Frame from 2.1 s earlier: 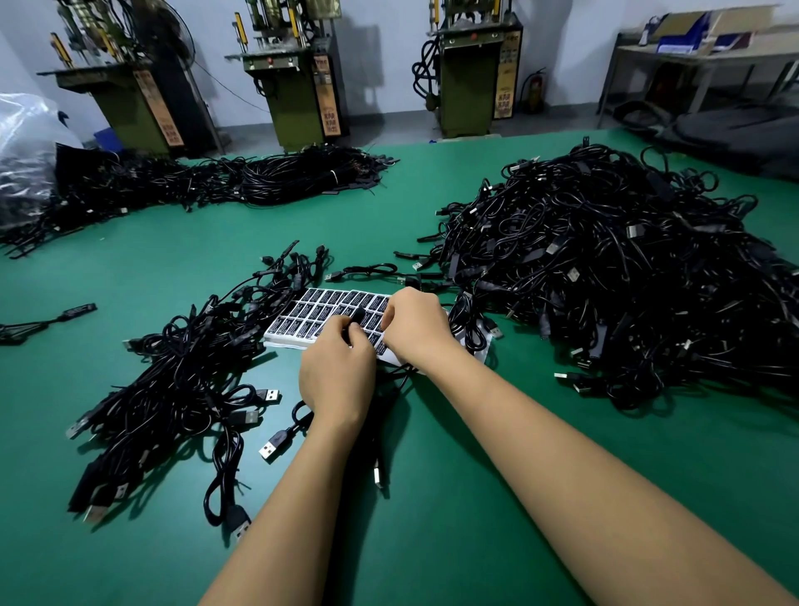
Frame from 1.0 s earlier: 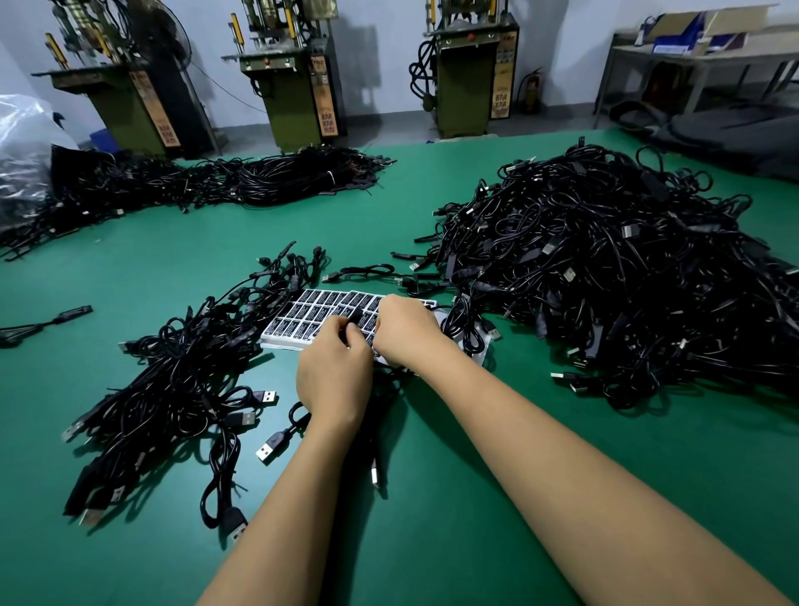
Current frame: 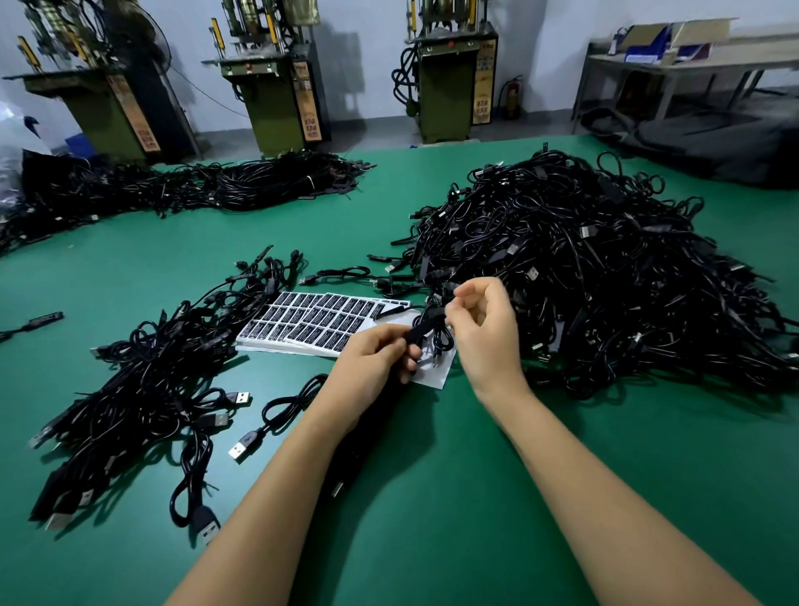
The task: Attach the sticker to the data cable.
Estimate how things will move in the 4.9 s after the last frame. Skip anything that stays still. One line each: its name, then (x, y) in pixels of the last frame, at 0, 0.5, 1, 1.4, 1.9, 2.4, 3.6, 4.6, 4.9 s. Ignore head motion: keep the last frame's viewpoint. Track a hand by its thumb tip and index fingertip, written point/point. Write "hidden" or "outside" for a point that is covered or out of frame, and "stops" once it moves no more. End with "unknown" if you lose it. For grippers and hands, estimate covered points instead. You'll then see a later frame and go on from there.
black bundled USB cable: (378, 402) (367, 403) (365, 402) (365, 399) (366, 399) (367, 399) (382, 400) (393, 402) (395, 402)
small black sticker: (446, 307) (412, 333) (413, 332) (411, 332) (410, 332) (409, 335) (412, 334) stops
right hand: (449, 306)/(452, 296) (423, 321)/(426, 315) (428, 320)/(433, 317) (428, 321)/(438, 319) (426, 321)/(435, 319) stops

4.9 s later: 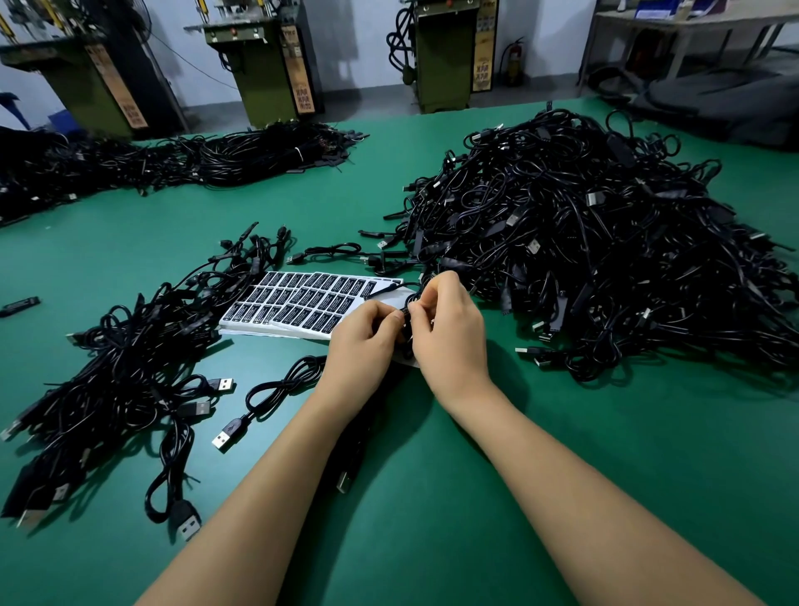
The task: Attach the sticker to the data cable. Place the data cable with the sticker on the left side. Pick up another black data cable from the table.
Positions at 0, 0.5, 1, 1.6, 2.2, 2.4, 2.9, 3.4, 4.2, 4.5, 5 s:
black bundled USB cable: (378, 392) (370, 391) (371, 389) (302, 364) (68, 398) (68, 398) (68, 398) hidden hidden hidden hidden
black bundled USB cable: (330, 251) (330, 251) (330, 251) (330, 251) (330, 251) (330, 251) (330, 251) (330, 251) (365, 260) (369, 277) (362, 318)
left hand: (397, 312)/(404, 328) (392, 310)/(398, 327) (391, 309)/(399, 327) (331, 284)/(343, 292) (119, 300)/(106, 304) (224, 268)/(212, 269) (404, 325)/(401, 315) (399, 323)/(400, 321) (371, 300)/(367, 304) (363, 285)/(362, 270) (390, 295)/(401, 299)
right hand: (417, 305)/(424, 302) (423, 284)/(422, 296) (412, 298)/(411, 299) (442, 281)/(422, 294) (438, 286)/(420, 297) (436, 286)/(420, 295) (447, 269)/(437, 274) (386, 269)/(384, 274) (430, 234)/(427, 220) (416, 253)/(411, 247) (404, 284)/(396, 256)

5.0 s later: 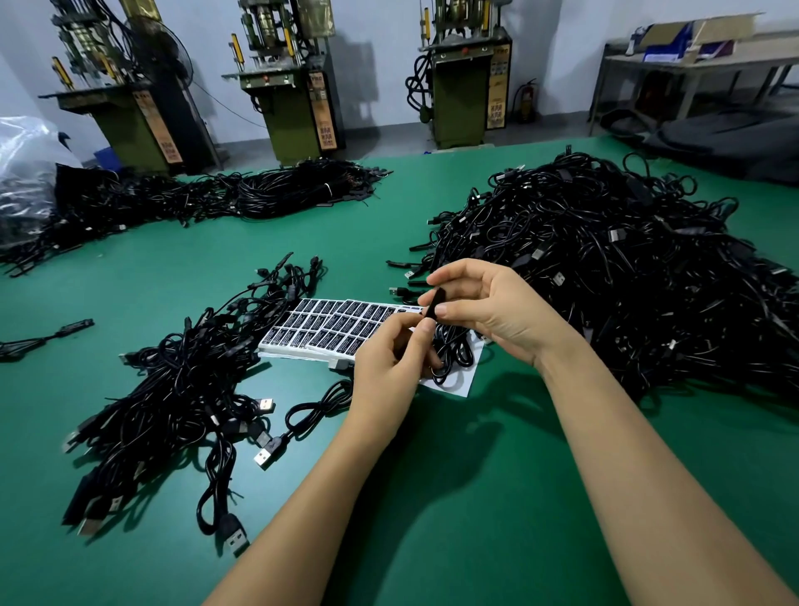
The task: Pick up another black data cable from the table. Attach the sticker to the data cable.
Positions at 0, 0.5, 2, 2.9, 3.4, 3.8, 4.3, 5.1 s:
black bundled USB cable: (399, 344) (323, 378) (326, 391) (327, 391) (326, 391) (327, 391) (326, 391) (351, 379)
small black sticker: hidden hidden (364, 351) (364, 351) (364, 351) (364, 351) (364, 348) (460, 312)
left hand: (424, 322)/(434, 327) (288, 327)/(303, 332) (304, 340)/(316, 336) (304, 340)/(317, 335) (303, 340)/(316, 337) (303, 340)/(317, 337) (304, 341)/(318, 337) (382, 307)/(393, 315)
right hand: (438, 312)/(430, 286) (439, 299)/(437, 292) (385, 341)/(370, 336) (381, 342)/(365, 336) (381, 342)/(365, 338) (384, 341)/(366, 337) (377, 339)/(366, 340) (476, 309)/(472, 306)

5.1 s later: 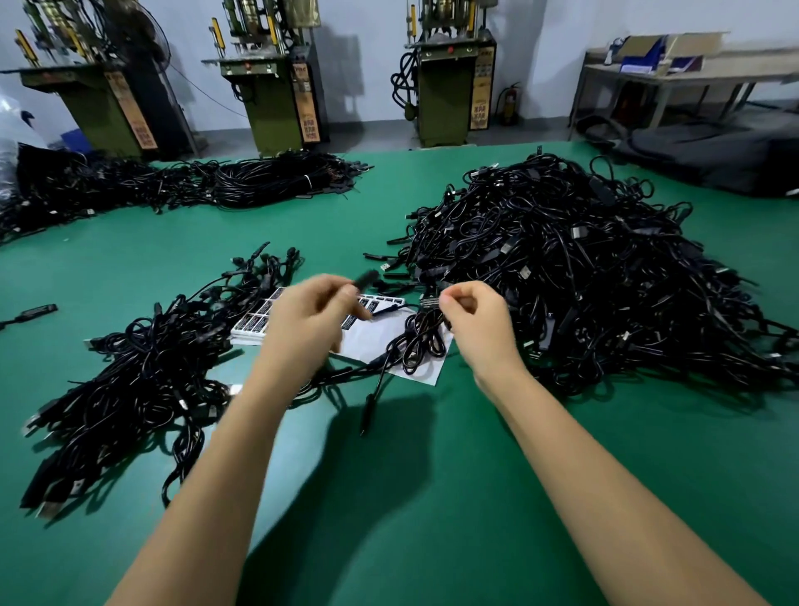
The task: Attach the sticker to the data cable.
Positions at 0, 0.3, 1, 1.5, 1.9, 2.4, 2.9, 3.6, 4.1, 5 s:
black bundled USB cable: (322, 365) (378, 389) stops
small black sticker: (431, 302) (444, 312) (423, 326) stops
left hand: (354, 294)/(365, 303) (401, 336)/(420, 342) (406, 336)/(425, 336) (404, 339)/(419, 334) (403, 341)/(423, 336) (412, 330)/(428, 337) (405, 333)/(408, 347) (412, 328)/(419, 348) (411, 329)/(411, 349) (414, 330)/(424, 348)
right hand: (446, 299)/(443, 296) (458, 309)/(457, 308) (435, 320)/(439, 312) (437, 322)/(443, 318) stops

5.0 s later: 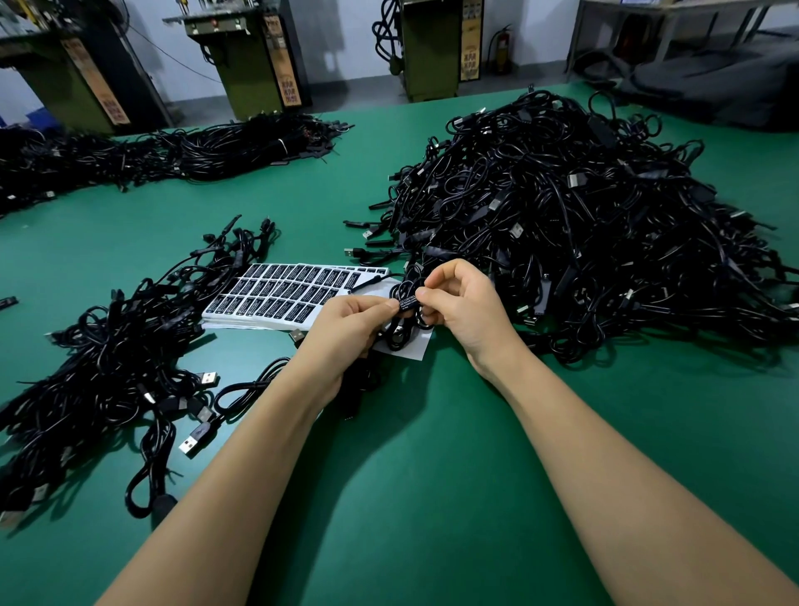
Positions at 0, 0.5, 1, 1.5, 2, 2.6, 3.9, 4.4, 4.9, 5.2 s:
left hand: (397, 301)/(409, 321) (395, 304)/(389, 332) (393, 305)/(385, 335) (394, 307)/(388, 335) (394, 300)/(399, 328) (388, 308)/(405, 315) (402, 301)/(412, 328) (402, 302)/(410, 327) stops
right hand: (417, 292)/(428, 286) (414, 293)/(425, 289) (411, 293)/(420, 290) (413, 294)/(418, 290) (434, 281)/(439, 278) (419, 287)/(426, 283) (419, 288)/(430, 281) (417, 291)/(426, 285) (415, 296)/(422, 289) (438, 280)/(440, 279)

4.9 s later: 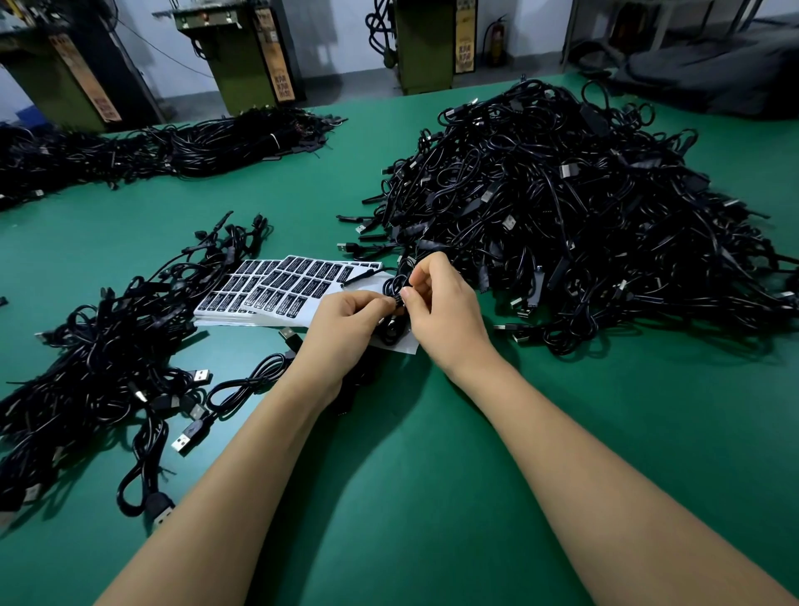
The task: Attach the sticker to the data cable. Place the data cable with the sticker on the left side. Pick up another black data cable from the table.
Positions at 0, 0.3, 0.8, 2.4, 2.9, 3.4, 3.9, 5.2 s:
black bundled USB cable: (361, 367) (359, 365) (357, 364) (183, 289) (71, 391) (85, 369) hidden hidden
black bundled USB cable: hidden hidden hidden hidden hidden (405, 219) (387, 221) (404, 228)
left hand: (394, 297)/(409, 316) (391, 296)/(404, 315) (394, 290)/(405, 317) (186, 215)/(189, 210) (112, 320)/(100, 323) (355, 304)/(357, 311) (355, 311)/(356, 320) (356, 301)/(360, 307)
right hand: (407, 290)/(414, 283) (430, 274)/(433, 272) (397, 279)/(407, 292) (439, 253)/(436, 265) (437, 258)/(439, 264) (434, 262)/(434, 267) (376, 218)/(379, 217) (397, 184)/(413, 204)

